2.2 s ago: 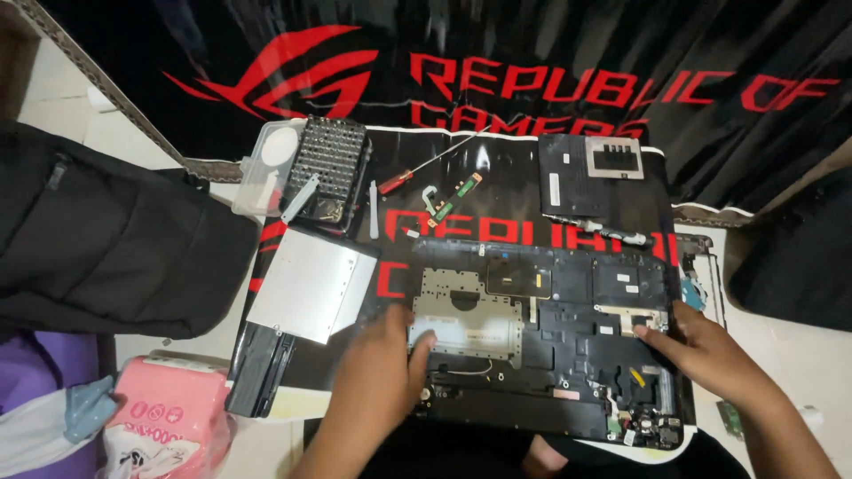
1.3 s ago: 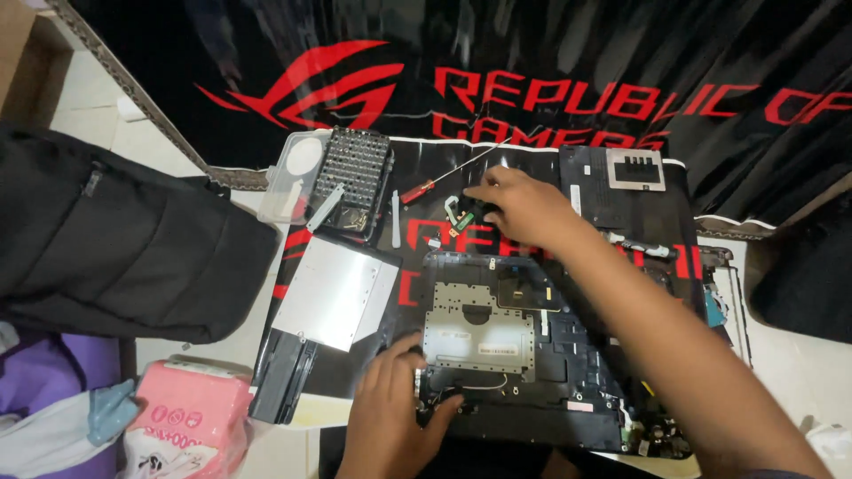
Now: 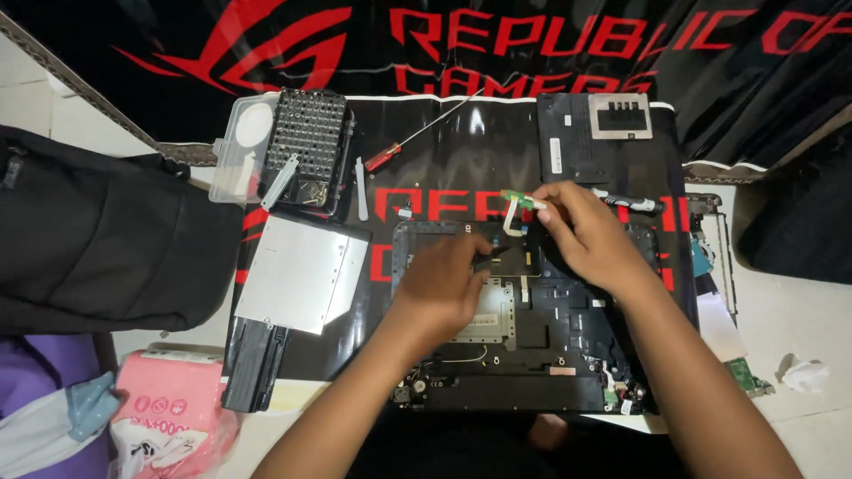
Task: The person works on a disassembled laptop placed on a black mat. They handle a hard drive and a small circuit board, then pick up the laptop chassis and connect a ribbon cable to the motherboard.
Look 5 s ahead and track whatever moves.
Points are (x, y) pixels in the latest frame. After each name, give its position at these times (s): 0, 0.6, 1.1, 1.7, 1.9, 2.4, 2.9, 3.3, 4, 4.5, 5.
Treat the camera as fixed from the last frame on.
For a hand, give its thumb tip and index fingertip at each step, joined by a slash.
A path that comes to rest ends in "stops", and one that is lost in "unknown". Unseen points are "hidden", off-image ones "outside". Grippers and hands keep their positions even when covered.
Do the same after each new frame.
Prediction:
small green circuit board with ribbon cable: (524, 201) (490, 226) (494, 235) (498, 234) (497, 235) (504, 234) (503, 237) (503, 239) (510, 237) (502, 239) (502, 243)
left hand: (483, 275)/(485, 249) (519, 319)/(519, 290) (482, 284)/(480, 271) (482, 273)/(480, 258) (486, 277)/(485, 258) (484, 271)/(492, 258) (484, 275)/(484, 261) (485, 276)/(481, 265) (476, 258)/(480, 231) (479, 251)/(485, 222) (483, 281)/(483, 259)
right hand: (539, 216)/(536, 200) (498, 247)/(492, 218) (501, 263)/(490, 224) (508, 269)/(502, 231) (512, 271)/(507, 227) (520, 286)/(514, 250) (514, 290)/(509, 252) (508, 290)/(510, 264) (512, 266)/(510, 261) (512, 266)/(502, 259) (508, 269)/(500, 263)

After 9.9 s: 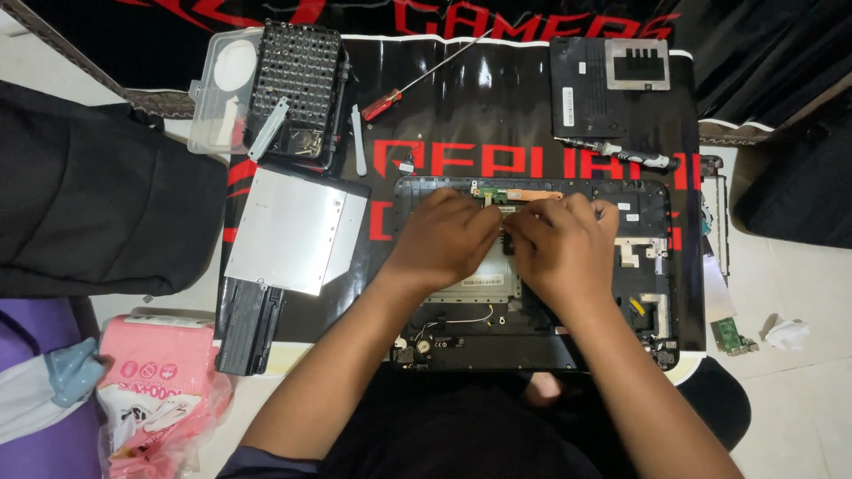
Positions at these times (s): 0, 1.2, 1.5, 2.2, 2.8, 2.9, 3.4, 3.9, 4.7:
left hand: (498, 229)/(498, 217) (496, 224)/(501, 221) (500, 224)/(499, 216) (494, 231)/(499, 231) (481, 234)/(492, 236) (480, 232)/(494, 236) (481, 231)/(495, 233) (486, 233)/(500, 235) (492, 225)/(495, 229)

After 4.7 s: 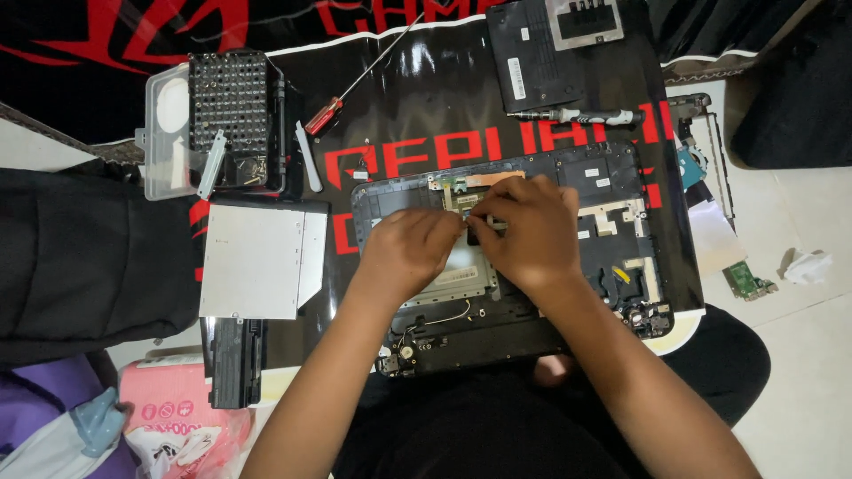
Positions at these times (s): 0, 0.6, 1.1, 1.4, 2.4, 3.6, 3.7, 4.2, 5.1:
left hand: (453, 219)/(454, 223) (455, 218)/(450, 228) (457, 221)/(457, 217) (458, 221)/(459, 209) (457, 224)/(463, 197) (457, 220)/(464, 197) (457, 221)/(464, 198) (457, 221)/(463, 198) (448, 213)/(446, 196)
right hand: (474, 219)/(476, 216) (471, 218)/(470, 211) (465, 213)/(461, 206) (471, 211)/(467, 197) (479, 208)/(480, 210) (464, 210)/(463, 208) stops

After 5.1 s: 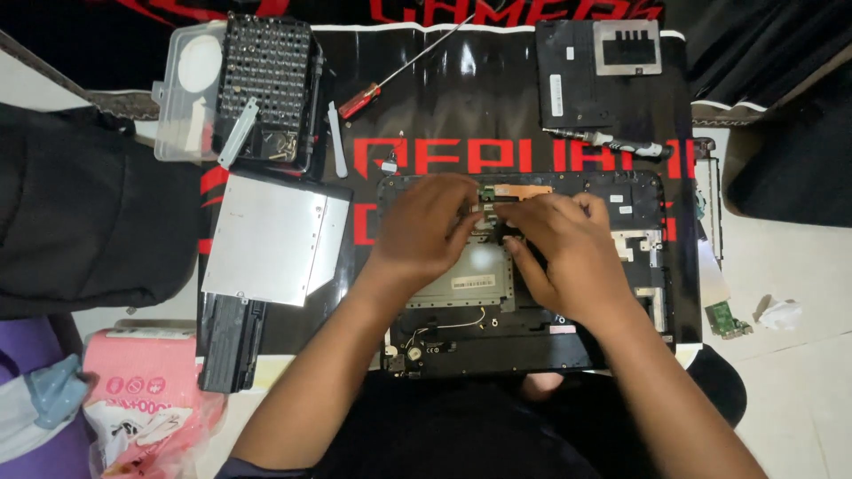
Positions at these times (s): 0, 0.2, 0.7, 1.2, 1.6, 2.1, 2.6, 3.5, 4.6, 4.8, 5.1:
small green circuit board with ribbon cable: (511, 192) (512, 191) (507, 189) (506, 188) (495, 186) (490, 187) (494, 187) (498, 187) stops
left hand: (478, 220)/(478, 203) (468, 216)/(474, 198) (469, 204)/(473, 184) (477, 193)/(478, 182) (476, 201)/(475, 188) (474, 204)/(475, 191) (477, 215)/(486, 201) (477, 219)/(487, 200) (464, 195)/(464, 184) (466, 198)/(470, 181) (469, 202)/(471, 181)
right hand: (507, 238)/(499, 215) (516, 238)/(508, 193) (503, 237)/(498, 197) (499, 205)/(494, 202) (492, 204)/(490, 200) (492, 192)/(491, 187) (498, 190)/(497, 184) (505, 185)/(501, 181) (494, 198)/(492, 192) (496, 201)/(492, 198) (496, 202)/(493, 201)

